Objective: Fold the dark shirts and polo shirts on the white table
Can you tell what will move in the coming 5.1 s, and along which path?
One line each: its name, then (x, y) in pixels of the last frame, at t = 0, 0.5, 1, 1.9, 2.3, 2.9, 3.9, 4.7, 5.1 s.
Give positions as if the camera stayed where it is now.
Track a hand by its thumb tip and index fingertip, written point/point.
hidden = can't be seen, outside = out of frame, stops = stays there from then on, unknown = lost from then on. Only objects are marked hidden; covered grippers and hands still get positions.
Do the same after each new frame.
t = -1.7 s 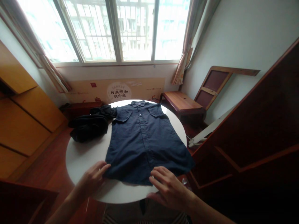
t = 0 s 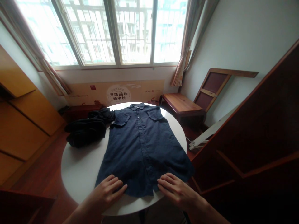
navy short-sleeved button shirt: (142, 146) (141, 146) (142, 147) (141, 148) (142, 146) (140, 145) (142, 148) (141, 148) (141, 152)
left hand: (121, 189)/(128, 187) (105, 162)/(104, 159) (101, 174)/(99, 165) (135, 127)/(135, 125) (129, 117)/(128, 114) (116, 139)/(117, 137) (97, 181)/(106, 171) (101, 190)/(115, 186) (84, 168)/(97, 167)
right hand: (163, 192)/(157, 189) (181, 154)/(181, 151) (186, 159)/(187, 152) (134, 150)/(134, 138) (121, 166)/(116, 152) (167, 149)/(165, 147) (191, 171)/(184, 161) (192, 180)/(181, 175) (206, 157)/(199, 153)

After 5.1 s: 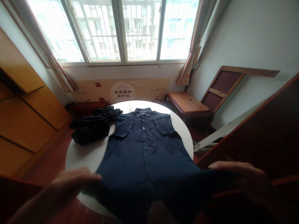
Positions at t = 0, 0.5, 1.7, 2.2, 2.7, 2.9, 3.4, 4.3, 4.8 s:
navy short-sleeved button shirt: (145, 156) (146, 134) (147, 135) (147, 135) (147, 131) (147, 128) (145, 128) (146, 128) (147, 124)
left hand: (87, 169)/(100, 168) (127, 119)/(126, 120) (131, 118)/(130, 118) (131, 117)/(130, 119) (129, 110)/(129, 111) (129, 106)/(129, 107) (140, 118)/(140, 114) (144, 114)/(144, 112) (142, 125)/(142, 120)
right hand: (218, 165)/(208, 160) (166, 122)/(168, 119) (161, 118)/(165, 120) (168, 122)/(172, 122) (170, 112)/(171, 112) (168, 107)/(169, 107) (150, 119)/(151, 114) unknown

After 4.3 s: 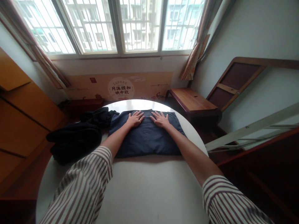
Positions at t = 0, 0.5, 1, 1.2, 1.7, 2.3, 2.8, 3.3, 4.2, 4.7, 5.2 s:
navy short-sleeved button shirt: (147, 134) (148, 132) (146, 134) (146, 134) (146, 134) (146, 134) (145, 127) (72, 128) (72, 133) stops
left hand: (144, 117)/(144, 113) (142, 133)/(142, 126) (124, 157)/(122, 143) stops

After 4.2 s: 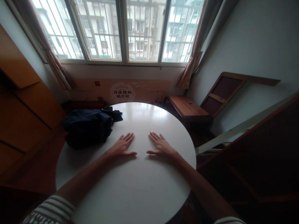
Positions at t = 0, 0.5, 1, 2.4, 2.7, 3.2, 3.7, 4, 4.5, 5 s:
navy short-sleeved button shirt: (89, 123) (89, 123) (89, 123) (149, 148) (152, 151) (150, 161) (152, 157) (148, 154) (147, 168) (147, 163)
left hand: (136, 153)/(136, 136) (135, 153)/(135, 136) (122, 131)/(123, 124) (123, 123)/(122, 125) (132, 145)/(130, 136) (132, 137)/(124, 145) (143, 107)/(143, 108) (134, 133)/(132, 128) (125, 140)/(119, 134) (122, 111)/(120, 110)
right hand: (147, 152)/(148, 135) (147, 152)/(149, 134) (156, 140)/(157, 144) (171, 132)/(173, 141) (167, 141)/(168, 135) (170, 142)/(170, 137) (158, 106)/(159, 103) (149, 165)/(148, 157) (159, 154)/(159, 142) (165, 122)/(163, 123)

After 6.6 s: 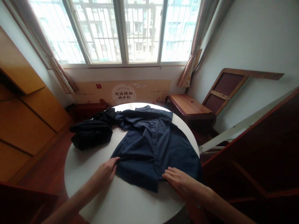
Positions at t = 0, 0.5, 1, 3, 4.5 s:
navy short-sleeved button shirt: (153, 147) (150, 157) hidden (152, 150) (149, 150)
left hand: (117, 166)/(122, 159) (139, 136)/(138, 134) unknown
right hand: (170, 183)/(163, 184) (153, 132)/(152, 131) unknown

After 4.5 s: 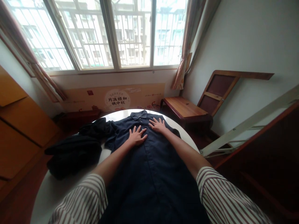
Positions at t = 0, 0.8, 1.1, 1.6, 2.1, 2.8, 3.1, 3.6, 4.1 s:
navy short-sleeved button shirt: (147, 165) (149, 167) (148, 168) (148, 166) (149, 167) (146, 162) (145, 158) (147, 165) (148, 169)
left hand: (148, 135)/(146, 129) (116, 135)/(112, 135) (113, 129)/(113, 132) (113, 127)/(111, 128) (134, 120)/(133, 120) (131, 124)/(127, 120) (130, 121)/(127, 118) (115, 189)/(121, 178) outside/(105, 215)
right hand: (149, 124)/(150, 120) (121, 179)/(115, 164) (120, 195)/(114, 172) unknown

